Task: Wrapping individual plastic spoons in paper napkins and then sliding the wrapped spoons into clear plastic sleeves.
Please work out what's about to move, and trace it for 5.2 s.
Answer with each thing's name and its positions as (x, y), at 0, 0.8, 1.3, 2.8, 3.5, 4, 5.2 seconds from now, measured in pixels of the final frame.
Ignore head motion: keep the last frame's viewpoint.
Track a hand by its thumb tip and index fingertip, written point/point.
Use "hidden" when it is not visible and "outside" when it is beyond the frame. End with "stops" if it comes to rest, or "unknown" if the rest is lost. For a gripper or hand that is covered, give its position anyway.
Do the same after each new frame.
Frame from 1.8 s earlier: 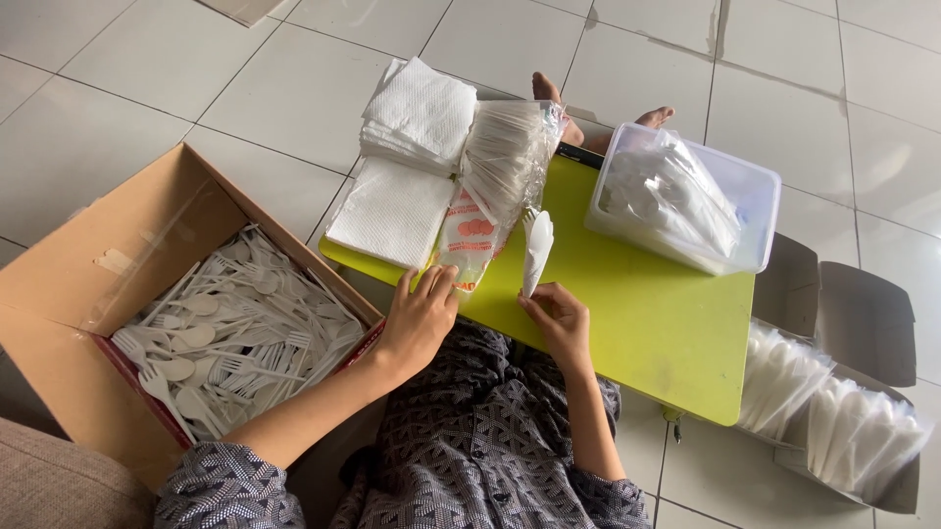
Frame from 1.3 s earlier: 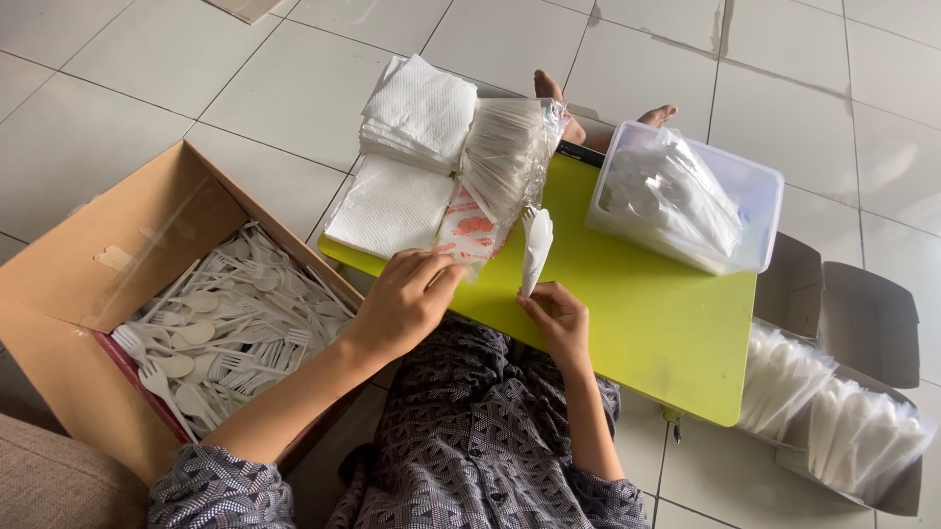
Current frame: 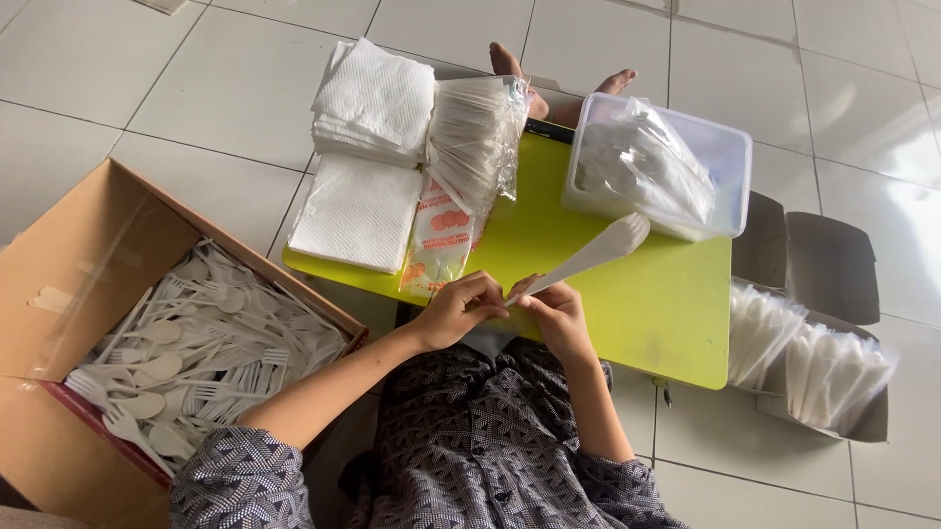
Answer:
napkin-wrapped plastic cutlery: (585, 256) (580, 259) (581, 267) (565, 254) (546, 241) (539, 249) (484, 317)
left hand: (506, 312)/(503, 310) (503, 303)/(501, 292) (501, 307)/(498, 275) (490, 295)/(491, 292) (497, 302)/(498, 301) (509, 318)/(505, 313) (479, 271)/(481, 264)
right hand: (519, 303)/(518, 297) (513, 304)/(513, 298) (510, 304)/(508, 298) (583, 240)/(595, 202) (587, 209)/(588, 196) (568, 214)/(571, 201) (484, 278)/(474, 265)

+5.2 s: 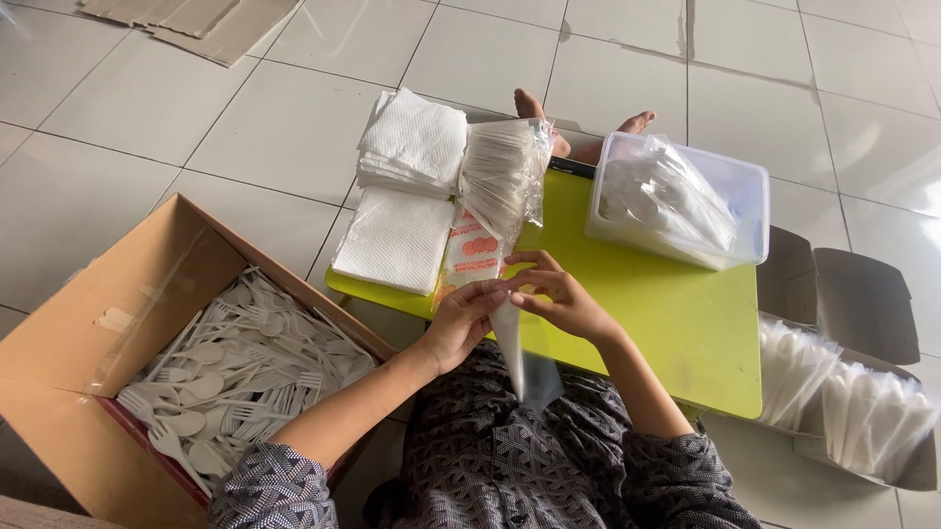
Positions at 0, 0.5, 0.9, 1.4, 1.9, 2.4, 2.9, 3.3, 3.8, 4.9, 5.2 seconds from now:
napkin-wrapped plastic cutlery: (507, 338) (549, 329) (640, 299) (700, 176) (692, 128) (672, 155) (664, 162) (660, 160) hidden hidden hidden
clear plastic sleeve: (526, 353) (555, 324) (640, 297) (704, 172) (696, 125) (673, 153) (664, 160) (661, 158) hidden hidden hidden
left hand: (503, 294)/(504, 287) (505, 300)/(506, 276) (590, 286)/(591, 283) (659, 140)/(655, 134) (655, 104)/(650, 104) (656, 136)/(638, 115) (648, 133)/(655, 126) (630, 133)/(671, 93) (564, 103)/(574, 72) (313, 367)/(312, 363) (316, 390)/(318, 361)
right hand: (508, 300)/(498, 288) (602, 348)/(594, 337) (720, 319)/(711, 306) (776, 196)/(785, 172) (822, 198)/(834, 178) (723, 174)/(710, 162) (699, 182)/(706, 178) (691, 194)/(693, 192) (698, 160)/(714, 169) (196, 338)/(166, 355) (293, 312)/(276, 310)

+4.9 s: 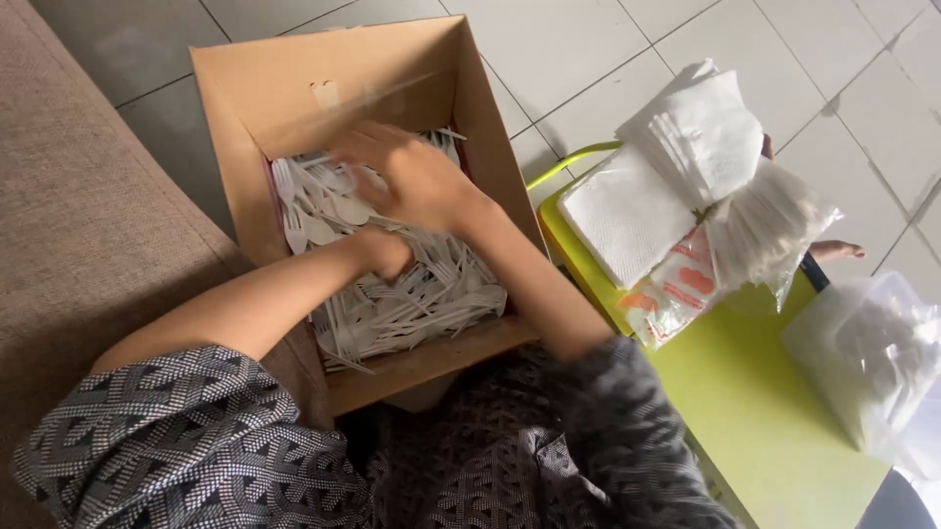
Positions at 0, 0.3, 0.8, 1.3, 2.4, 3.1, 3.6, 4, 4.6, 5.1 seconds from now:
white plastic spoon and fork: hidden hidden hidden hidden hidden hidden hidden hidden (412, 159) (410, 191)
left hand: (393, 262)/(392, 257) (378, 282)/(391, 257) (367, 281)/(377, 261) (351, 272)/(374, 253) (424, 250)/(392, 251) (360, 228)/(344, 216) (362, 264)/(365, 242) (406, 234)/(397, 213) (395, 177)/(398, 159) (403, 202)/(416, 191)
right hand: (374, 185)/(343, 182) (425, 208)/(412, 194) (422, 219)/(420, 212) (424, 193)/(428, 199) (425, 160)/(424, 167) (438, 224)/(431, 202) (450, 237)/(429, 191) (441, 195)/(434, 147) (436, 171)/(439, 171) (424, 202)/(415, 196)

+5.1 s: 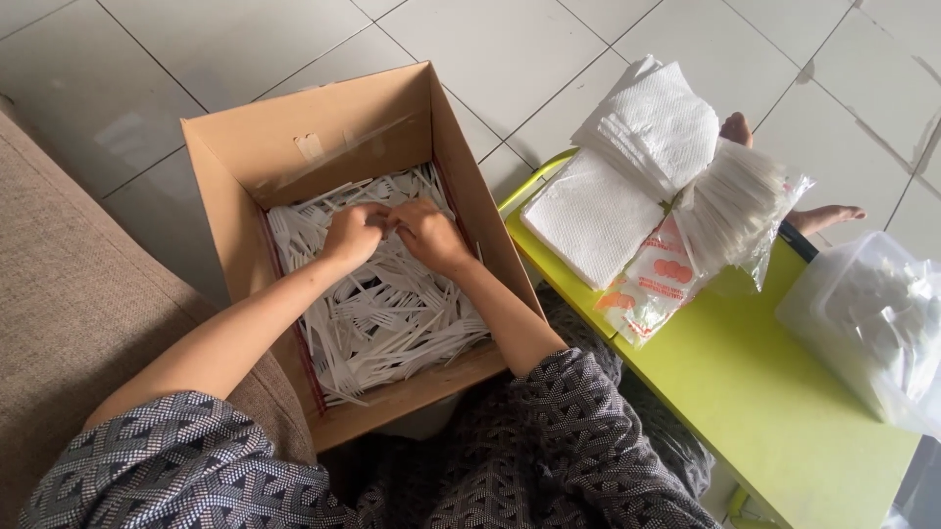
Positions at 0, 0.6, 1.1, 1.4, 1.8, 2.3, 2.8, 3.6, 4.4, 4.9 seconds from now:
white plastic spoon and fork: (387, 217) (385, 206) (377, 204) (379, 205) (373, 209) (373, 222) (368, 218) (591, 170) (681, 225) (713, 259)
white paper napkin: (591, 217) (591, 217) (591, 217) (591, 217) (591, 217) (591, 217) (591, 217) (591, 217) (572, 218) (614, 194)
left hand: (383, 228)/(395, 216) (389, 210)/(395, 212) (401, 216)/(387, 229) (389, 212)/(383, 217) (382, 222)/(384, 207) (380, 229)/(380, 219) (370, 220)/(378, 212) (588, 120)/(623, 95) (608, 265)/(615, 227) (633, 191)/(646, 171)
right hand: (399, 227)/(389, 222) (402, 205)/(377, 177) (392, 223)/(379, 194) (386, 225)/(382, 189) (399, 237)/(385, 218) (388, 243)/(394, 259) (389, 232)/(390, 250) (605, 203)/(579, 225) (682, 256)/(653, 260) (719, 289)/(687, 285)

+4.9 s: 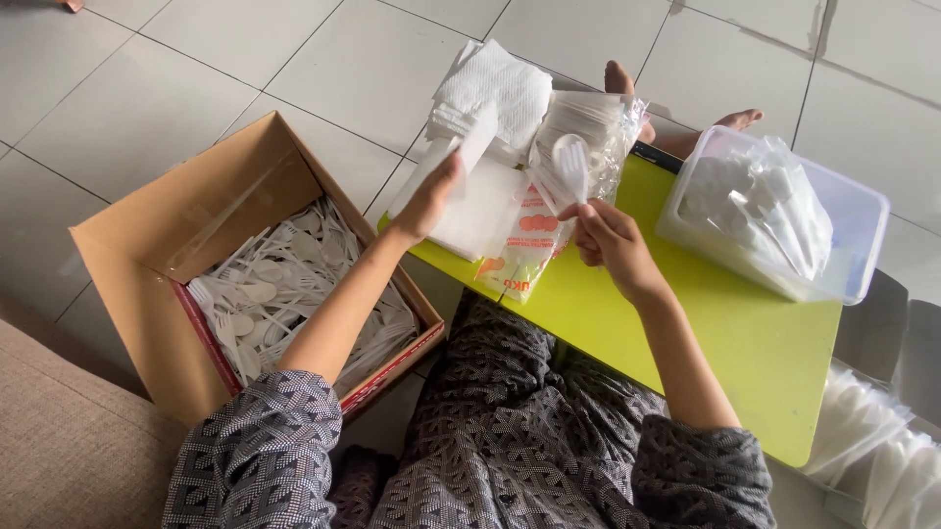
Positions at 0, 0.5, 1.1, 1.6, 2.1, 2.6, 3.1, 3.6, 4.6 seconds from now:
white plastic spoon and fork: (572, 179) (758, 224) outside (890, 413) (867, 405) (757, 341) (771, 342) (770, 338) (637, 357)
white paper napkin: (459, 154) (633, 165) (817, 333) (612, 255) (607, 274) (618, 287) (618, 284) (624, 297) (652, 289)
left hand: (461, 145)/(484, 124) (587, 153)/(644, 162) (796, 274)/(856, 289) (564, 201)/(592, 192) (671, 335)/(657, 281) (630, 287)/(626, 260) (591, 314)/(588, 281) (616, 345)/(603, 309) (627, 357)/(624, 355)
right hand: (587, 204)/(562, 211) (752, 262)/(712, 256) outside (868, 437)/(829, 416) (841, 428)/(802, 405) (744, 366)/(715, 351) (758, 365)/(734, 347) (745, 364)/(747, 353) (643, 374)/(636, 360)

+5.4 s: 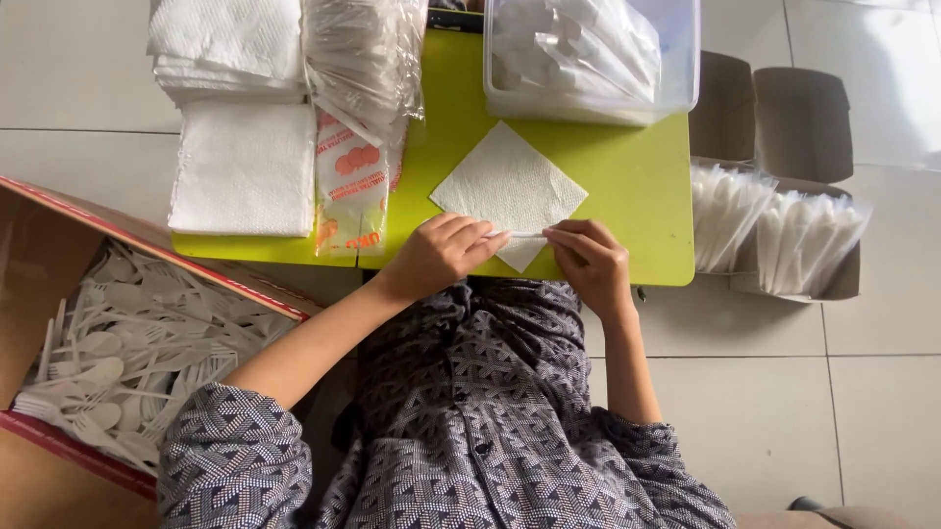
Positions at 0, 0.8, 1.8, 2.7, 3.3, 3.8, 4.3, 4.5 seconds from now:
left hand: (486, 237)/(500, 234) (490, 221)/(492, 224) (494, 228)/(498, 228) (497, 225)/(505, 226) (503, 226)/(501, 230) (488, 234)/(500, 232) (475, 239)/(499, 233) (473, 236)/(506, 211)
right hand: (552, 241)/(548, 234) (583, 234)/(562, 223) (582, 234)/(564, 226) (583, 232)/(567, 222) (578, 231)/(564, 222) (521, 282)/(539, 203) (539, 249)/(535, 242) (538, 230)/(534, 224)

